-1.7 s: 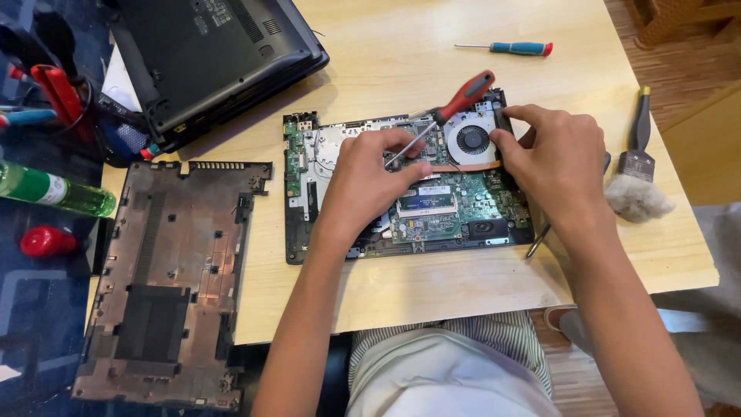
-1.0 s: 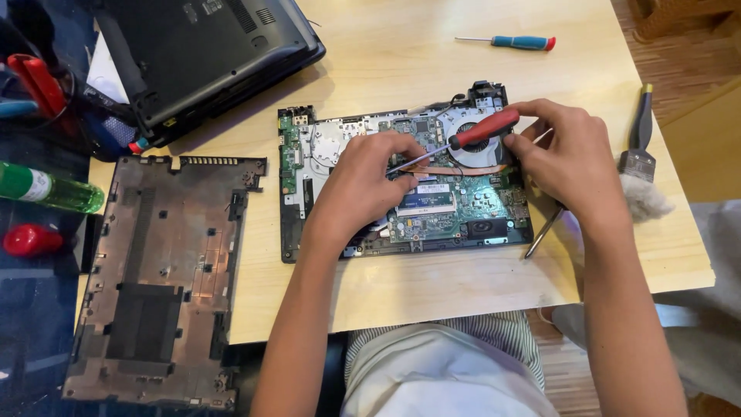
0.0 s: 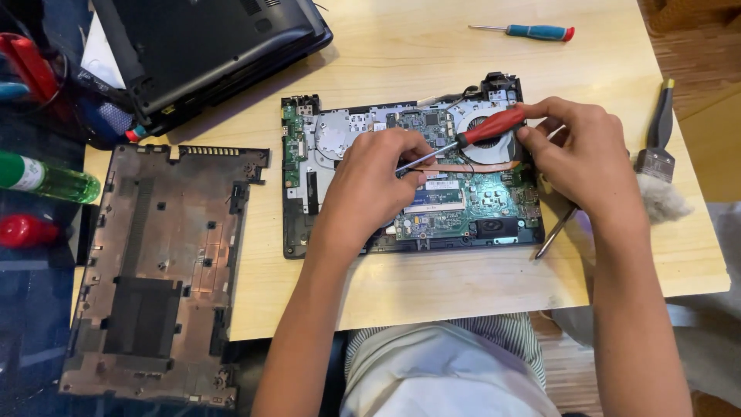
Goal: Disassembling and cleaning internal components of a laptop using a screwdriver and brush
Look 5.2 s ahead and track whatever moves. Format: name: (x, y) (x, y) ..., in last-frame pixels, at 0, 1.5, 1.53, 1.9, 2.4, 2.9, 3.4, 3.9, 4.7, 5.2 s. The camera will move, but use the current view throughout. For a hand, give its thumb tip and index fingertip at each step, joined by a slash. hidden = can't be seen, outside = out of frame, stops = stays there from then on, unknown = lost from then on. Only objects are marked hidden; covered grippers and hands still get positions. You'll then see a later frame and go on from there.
long red-handled screwdriver: (460, 141) (554, 25) (553, 27) (665, 59) (508, 85) (395, 90) (431, 123) (459, 142) (455, 147) (454, 149)
black-handled dusting brush: (655, 160) (655, 160) (655, 160) (655, 160) (655, 160) (655, 160) (734, 176) (586, 82) (553, 136) (553, 136)
left hand: (420, 176)/(430, 166) (306, 109)/(326, 99) (305, 110)/(324, 100) (319, 123)/(325, 117) (455, 165)/(449, 120) (389, 131)/(413, 131) (430, 157)/(419, 129) (445, 171)/(437, 176) (442, 175)/(438, 156) (439, 174)/(432, 172)
right hand: (524, 129)/(515, 116) outside outside (722, 24)/(704, 26) (493, 43)/(484, 43) (660, 114)/(716, 89) (696, 161)/outside (566, 74)/(610, 44) (501, 163)/(511, 153) (481, 169)/(481, 172)

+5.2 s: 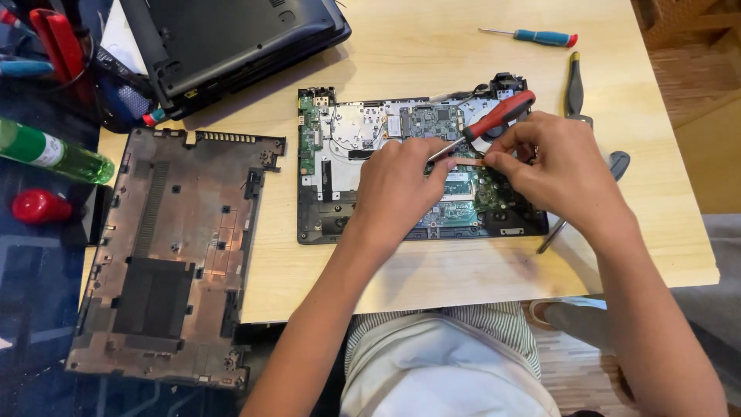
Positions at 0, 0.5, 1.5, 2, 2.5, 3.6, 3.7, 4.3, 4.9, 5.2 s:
left hand: (452, 160)/(444, 159) (450, 161)/(448, 158) (450, 162)/(449, 145) (440, 162)/(444, 145) (439, 163)/(444, 148) (438, 160)/(444, 147) (438, 160)/(444, 146) (437, 160)/(444, 147) (439, 160)/(445, 148) (452, 159)/(451, 143)
right hand: (491, 157)/(491, 160) (493, 160)/(494, 167) (487, 170)/(490, 171) (491, 174)/(488, 173) (497, 170)/(492, 168) (492, 168)/(488, 166) (492, 168)/(489, 166) (493, 169)/(492, 169) (495, 177)/(487, 174) (604, 146)/(622, 123)

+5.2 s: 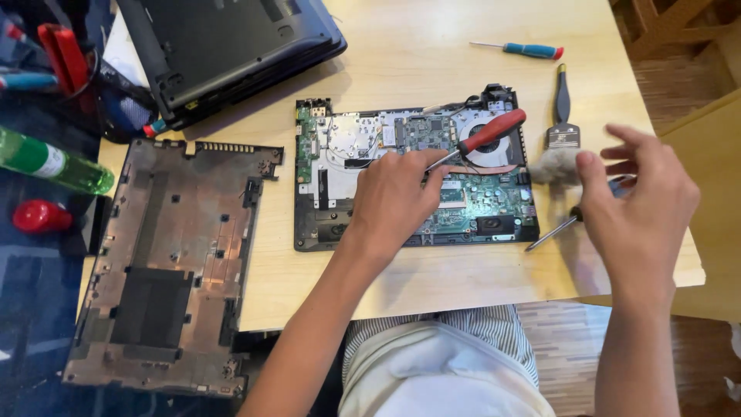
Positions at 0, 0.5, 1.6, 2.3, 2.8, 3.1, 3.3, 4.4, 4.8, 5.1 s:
long red-handled screwdriver: (461, 148) (396, 107) (368, 109) (363, 117) (367, 117) stops
black-handled dusting brush: (563, 133) (573, 108) (572, 109) (578, 101) stops
thin black laptop cable with connector: (452, 107) (452, 107) (452, 107) (436, 85) (432, 117) (459, 93) (464, 113) (447, 126) stops
left hand: (444, 168)/(443, 152) (369, 132)/(371, 123) (355, 138)/(352, 128) (345, 156)/(345, 136) (350, 159)/(348, 129) stops
right hand: (588, 154)/(604, 132) (558, 118)/(568, 101) (557, 109)/(594, 80) (443, 88)/(446, 89) (438, 117)/(435, 117) (470, 97)/(467, 100) (465, 118)/(467, 124) (463, 120)/(442, 131) (448, 118)/(432, 127) (458, 120)/(436, 123)

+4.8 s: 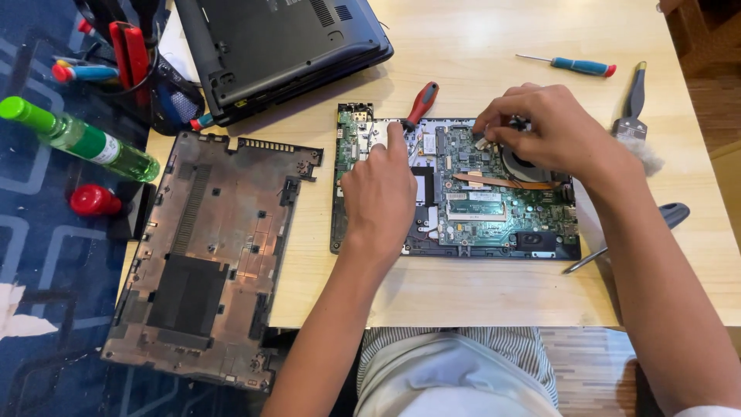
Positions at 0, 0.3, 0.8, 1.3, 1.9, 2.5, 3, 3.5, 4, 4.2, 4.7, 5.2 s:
long red-handled screwdriver: (409, 126) (411, 127) (436, 129) (431, 133) stops
thin black laptop cable with connector: (485, 139) (489, 139) (500, 131) (514, 128) (500, 127) stops
left hand: (395, 165)/(394, 139) (395, 161)/(397, 139) (448, 153)/(428, 146) (508, 125)/(472, 155) (495, 129)/(491, 137) (485, 142)/(493, 132) (496, 145)/(497, 126) (482, 148)/(490, 130) (475, 143)/(494, 135) (476, 147)/(495, 135) (481, 145)/(494, 134) (482, 143)/(487, 138)
right hand: (496, 130)/(478, 138) (506, 133)/(482, 135) (522, 127)/(501, 127) (528, 124)/(537, 125) (513, 124)/(499, 124) (514, 132)/(495, 126) (503, 125)/(498, 123) (500, 130)/(494, 123) (505, 130)/(495, 129) (510, 130)/(496, 127) (505, 132)/(497, 128) (504, 128)/(500, 127)

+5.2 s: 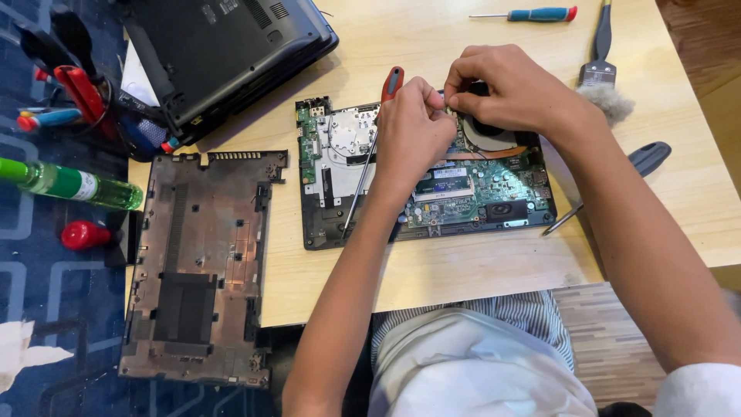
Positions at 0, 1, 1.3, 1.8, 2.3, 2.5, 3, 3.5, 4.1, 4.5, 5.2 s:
black-handled dusting brush: (597, 71) (597, 71) (597, 71) (614, 48) (512, 71) (552, 46) (465, 99) (451, 128) (442, 108) (476, 105) (460, 117)
left hand: (433, 120)/(438, 113) (434, 109)/(440, 104) (412, 91)/(399, 81) (382, 117)/(364, 76) (370, 111)/(360, 80) (363, 101)/(354, 68) (389, 99)/(374, 95) stops
right hand: (455, 100)/(453, 99) (466, 101)/(450, 97) (494, 44)/(483, 45) (586, 59)/(622, 39) (482, 93)/(504, 59) (512, 53)/(544, 32) (446, 98)/(453, 81) (432, 117)/(431, 107) (439, 116)/(441, 77) (451, 107)/(470, 94) (447, 120)/(448, 96)

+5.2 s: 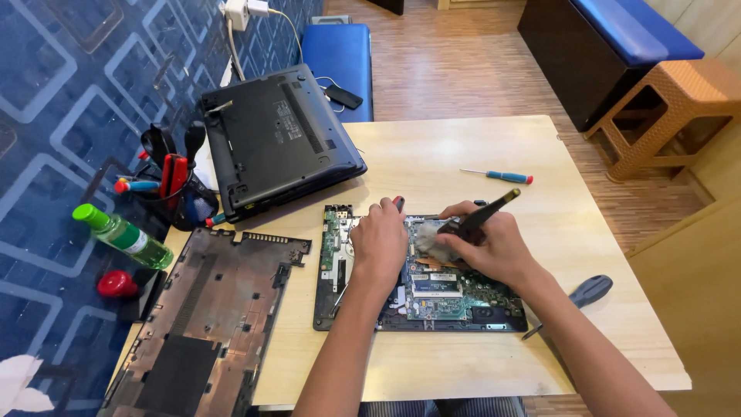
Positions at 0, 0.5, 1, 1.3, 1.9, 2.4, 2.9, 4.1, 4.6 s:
black-handled dusting brush: (457, 231) (465, 241) (470, 233) (446, 278) (451, 295) (430, 297) (486, 240) (463, 254) (451, 270)
right hand: (443, 235)/(444, 218) (440, 240)/(440, 241) (453, 227)/(453, 229) (421, 265)/(421, 272) (420, 276)/(429, 282) (401, 288)/(410, 293) (452, 233)/(454, 249) (442, 248)/(445, 264) (426, 264)/(428, 276)

